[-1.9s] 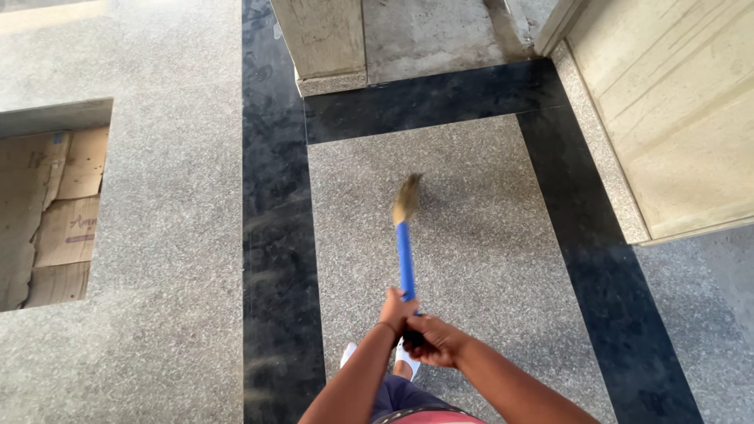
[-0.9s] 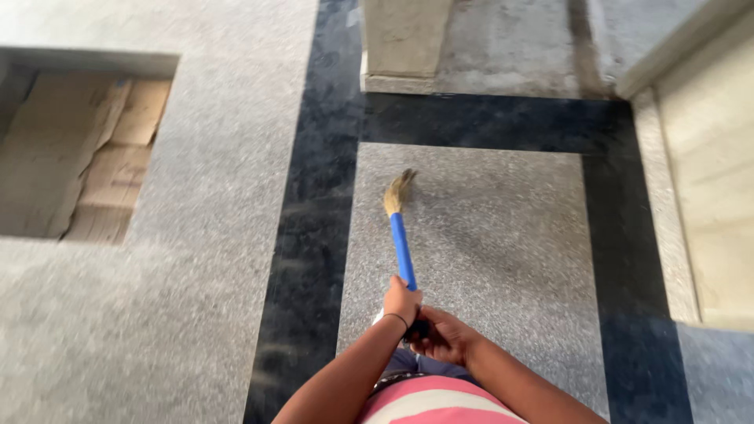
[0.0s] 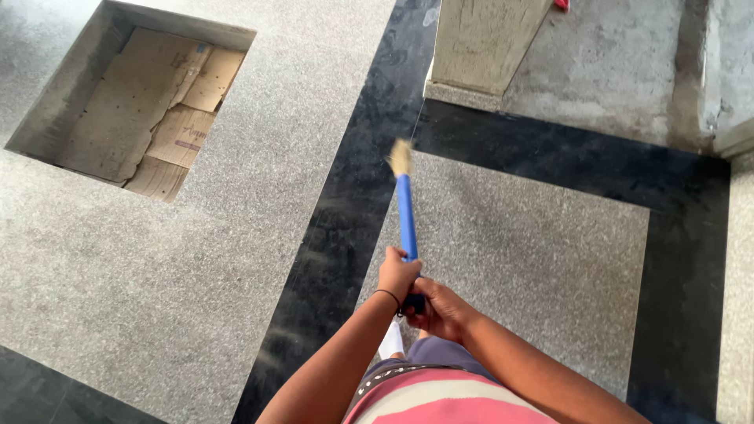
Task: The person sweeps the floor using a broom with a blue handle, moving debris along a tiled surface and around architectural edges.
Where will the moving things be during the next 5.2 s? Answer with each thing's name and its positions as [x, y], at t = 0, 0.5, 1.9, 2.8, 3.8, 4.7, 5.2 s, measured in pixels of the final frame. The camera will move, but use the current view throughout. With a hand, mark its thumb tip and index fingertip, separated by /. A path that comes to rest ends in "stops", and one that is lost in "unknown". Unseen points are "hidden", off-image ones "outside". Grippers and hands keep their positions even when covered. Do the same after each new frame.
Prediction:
straw broom with blue handle: [406, 224] [360, 220] [351, 134] [419, 66] [409, 29] outside outside
left hand: [419, 261]/[402, 253] [380, 247]/[368, 248] [373, 166]/[361, 170] [420, 98]/[411, 103] [413, 52]/[414, 66] [392, 13]/[385, 20] [387, 8]/[378, 17]
right hand: [411, 282]/[407, 290] [389, 256]/[392, 264] [380, 168]/[375, 174] [419, 92]/[413, 101] [408, 49]/[404, 59] outside/[381, 7] outside/[385, 12]

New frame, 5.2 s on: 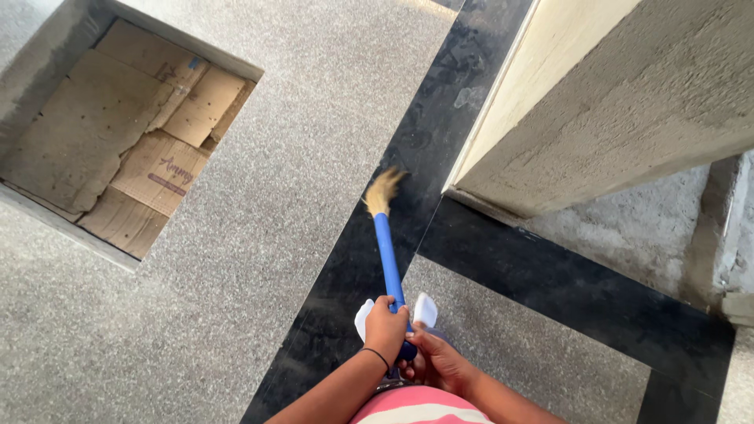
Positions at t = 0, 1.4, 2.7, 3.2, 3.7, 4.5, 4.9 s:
straw broom with blue handle: [388, 257] [352, 164] [368, 45] [338, 41] [299, 40] [278, 46] [296, 105]
left hand: [405, 305]/[392, 297] [378, 206]/[367, 201] [383, 74]/[382, 77] [359, 57]/[357, 55] [324, 51]/[339, 57] [311, 43]/[306, 55] [317, 90]/[320, 108]
right hand: [408, 334]/[400, 338] [376, 221]/[363, 216] [389, 68]/[381, 87] [367, 50]/[369, 62] [341, 18]/[348, 24] [314, 31]/[313, 40] [311, 52]/[317, 61]

